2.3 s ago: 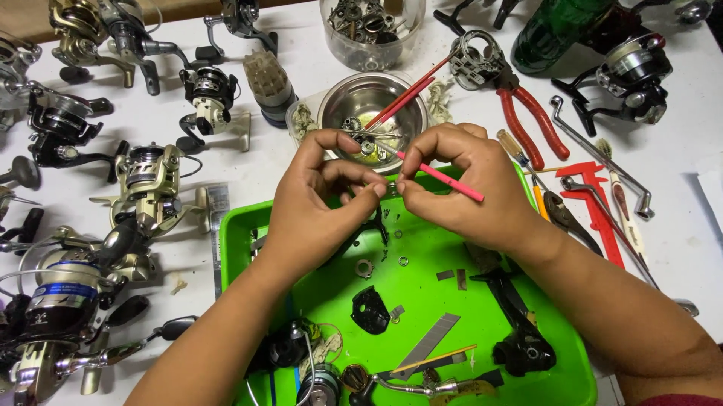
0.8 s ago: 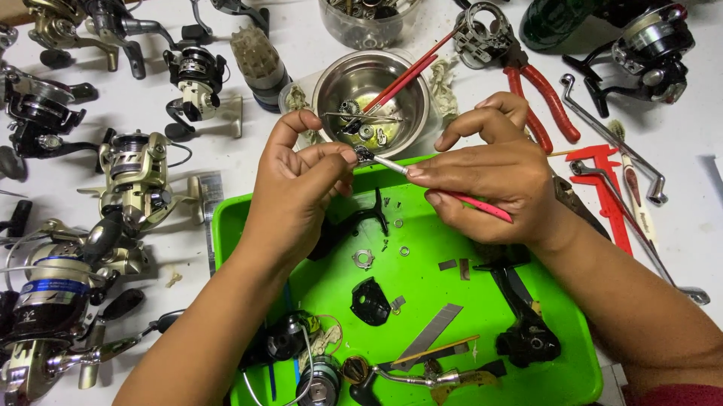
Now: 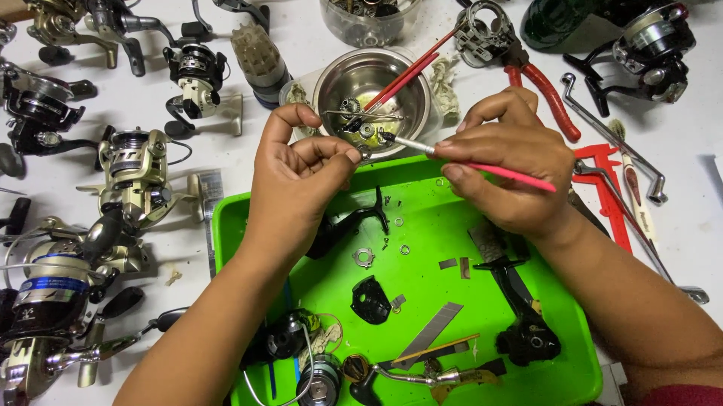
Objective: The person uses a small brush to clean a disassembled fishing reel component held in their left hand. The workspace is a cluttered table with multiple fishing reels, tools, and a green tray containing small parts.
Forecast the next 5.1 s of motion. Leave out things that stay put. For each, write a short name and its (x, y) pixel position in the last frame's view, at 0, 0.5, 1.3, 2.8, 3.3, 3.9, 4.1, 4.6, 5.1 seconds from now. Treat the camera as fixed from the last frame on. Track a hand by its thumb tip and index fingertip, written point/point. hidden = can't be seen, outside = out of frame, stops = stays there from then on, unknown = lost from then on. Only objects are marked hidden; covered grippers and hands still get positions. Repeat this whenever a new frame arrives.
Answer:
pink-handled small paintbrush: (468, 162) (465, 164) (462, 179) (451, 186) (455, 185) (470, 147) (471, 142) (471, 156) (471, 159)
small metal reel bearing: (365, 155) (370, 156) (368, 156) (373, 158) (370, 156) (382, 166) (381, 166) (375, 162) (375, 161)
left hand: (352, 152)/(314, 128) (356, 157)/(323, 131) (356, 157)/(320, 129) (359, 161)/(326, 133) (354, 159)/(321, 131) (371, 168)/(334, 137) (371, 167)/(332, 137) (363, 162)/(327, 135) (364, 162)/(326, 134)
right hand: (445, 166)/(444, 149) (438, 171)/(438, 150) (436, 179)/(430, 170) (432, 182)/(423, 177) (438, 184)/(426, 182) (451, 159)/(443, 146) (451, 149)/(443, 139) (448, 164)/(444, 157) (445, 164)/(439, 160)

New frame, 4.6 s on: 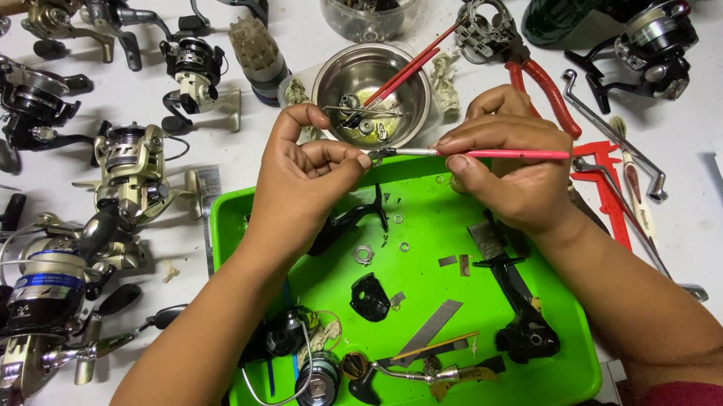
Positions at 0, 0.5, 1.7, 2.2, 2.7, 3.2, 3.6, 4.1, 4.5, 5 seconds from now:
pink-handled small paintbrush: (472, 152) (473, 155) (466, 154) (467, 157) (463, 166) (468, 163) (466, 172) (456, 187) (473, 155) (443, 140)
right hand: (449, 160)/(444, 153) (446, 160)/(440, 157) (441, 159)/(440, 155) (444, 161)/(441, 159) (432, 171)/(428, 161) (439, 166)/(436, 160) (436, 173)/(432, 168) (435, 185)/(430, 180) (450, 159)/(447, 149) (404, 151)/(416, 144)

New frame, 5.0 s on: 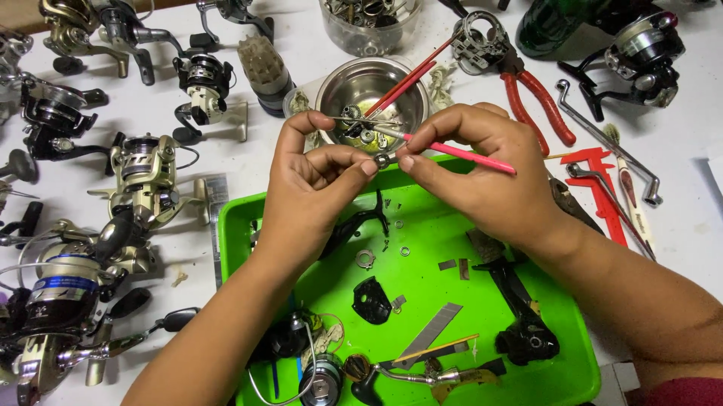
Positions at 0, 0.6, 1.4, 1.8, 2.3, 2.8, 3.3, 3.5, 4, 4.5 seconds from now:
pink-handled small paintbrush: (438, 147) (431, 163) (420, 190) (495, 115) (455, 166) (455, 173) (464, 170) (484, 155) (563, 153) (531, 183)
left hand: (369, 164)/(331, 130) (380, 173)/(343, 138) (377, 176)/(348, 137) (370, 166)/(339, 130) (362, 160)/(332, 128) (365, 163)/(335, 129) (364, 160)/(332, 126) stops
right hand: (402, 158)/(413, 151) (401, 172)/(417, 166) (403, 184)/(412, 190) (476, 130)/(479, 97) (438, 177)/(438, 153) (439, 181)/(441, 167) (447, 174)/(449, 169) (467, 159)/(467, 155) (539, 171)/(529, 167) (513, 205)/(505, 194)

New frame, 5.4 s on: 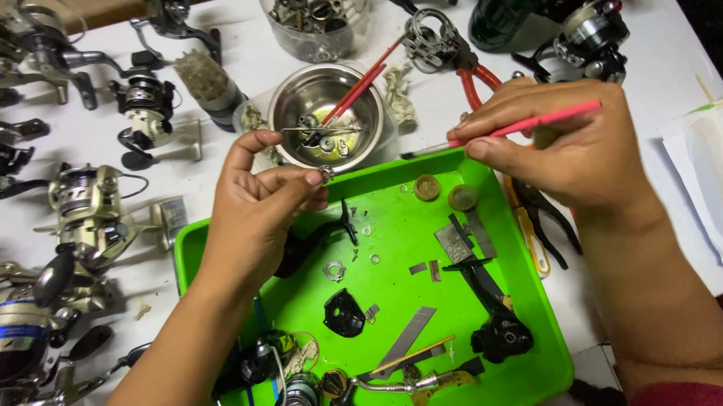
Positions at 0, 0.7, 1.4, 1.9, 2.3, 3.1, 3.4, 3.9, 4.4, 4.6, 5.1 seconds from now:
pink-handled small paintbrush: (502, 131) (404, 192) (404, 193) (412, 187) (410, 197) (409, 184) (420, 174) (424, 158) (430, 157) (425, 159) (422, 164)
right hand: (465, 146)/(463, 131) (385, 202)/(382, 191) (384, 196)/(379, 192) (393, 191)/(389, 185) (392, 200)/(387, 197) (389, 184)/(385, 177) (402, 176)/(402, 167) (406, 163)/(405, 143) (413, 161)/(411, 147) (406, 162)/(405, 146) (398, 169)/(400, 153)

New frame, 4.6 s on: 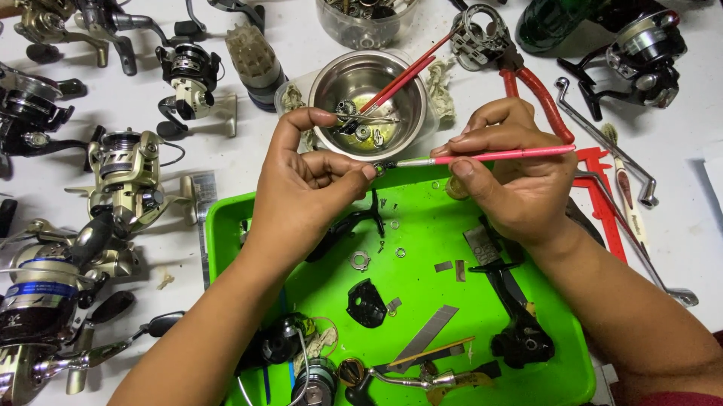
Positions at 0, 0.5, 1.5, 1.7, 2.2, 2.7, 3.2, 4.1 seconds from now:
pink-handled small paintbrush: (477, 157) (473, 162) (470, 165) (470, 165) (471, 165) (475, 158) (445, 179) (442, 200)
small metal reel bearing: (380, 169) (379, 169) (380, 170) (380, 169) (379, 167) (371, 157) (366, 156) (357, 148)
left hand: (369, 172)/(333, 128) (372, 170)/(336, 130) (372, 172)/(340, 130) (373, 172)/(341, 130) (372, 169)/(340, 128) (359, 159)/(331, 124) (354, 157)/(325, 124) (346, 150)/(317, 120)
right hand: (457, 158)/(457, 142) (448, 164)/(452, 149) (449, 164)/(446, 153) (447, 165)/(446, 154) (446, 167)/(442, 155) (450, 165)/(449, 141) (426, 184)/(426, 171) (423, 199)/(415, 194)

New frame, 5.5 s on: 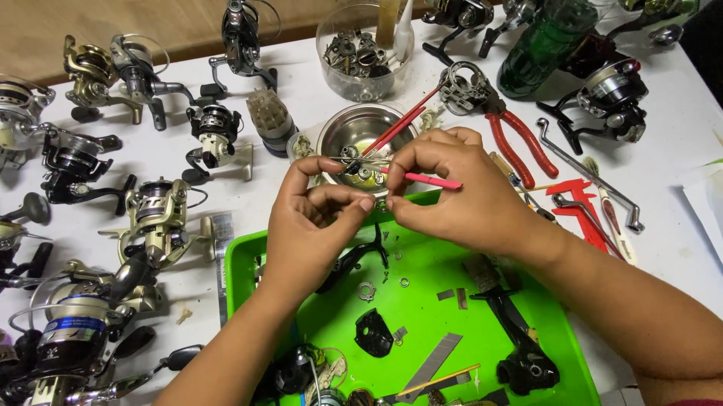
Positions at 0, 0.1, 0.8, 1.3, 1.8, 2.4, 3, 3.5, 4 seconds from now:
pink-handled small paintbrush: (413, 176) (411, 179) (437, 147) (465, 80) (456, 192) (455, 196) (442, 203) (447, 199) (449, 199)
small metal reel bearing: (381, 203) (383, 208) (368, 197) (364, 191) (359, 194) (364, 196) stops
left hand: (366, 202)/(338, 172) (373, 207)/(343, 175) (355, 200)/(324, 170) (354, 193)/(327, 161) (347, 199)/(323, 171) (352, 201)/(328, 174) (356, 202)/(331, 176) stops
right hand: (391, 205)/(394, 188) (391, 211)/(393, 192) (407, 158)/(400, 130) (432, 93)/(429, 58) (438, 202)/(435, 184) (432, 199)/(428, 194) (426, 209)/(421, 206) (429, 203)/(425, 199) (429, 198)/(422, 197)

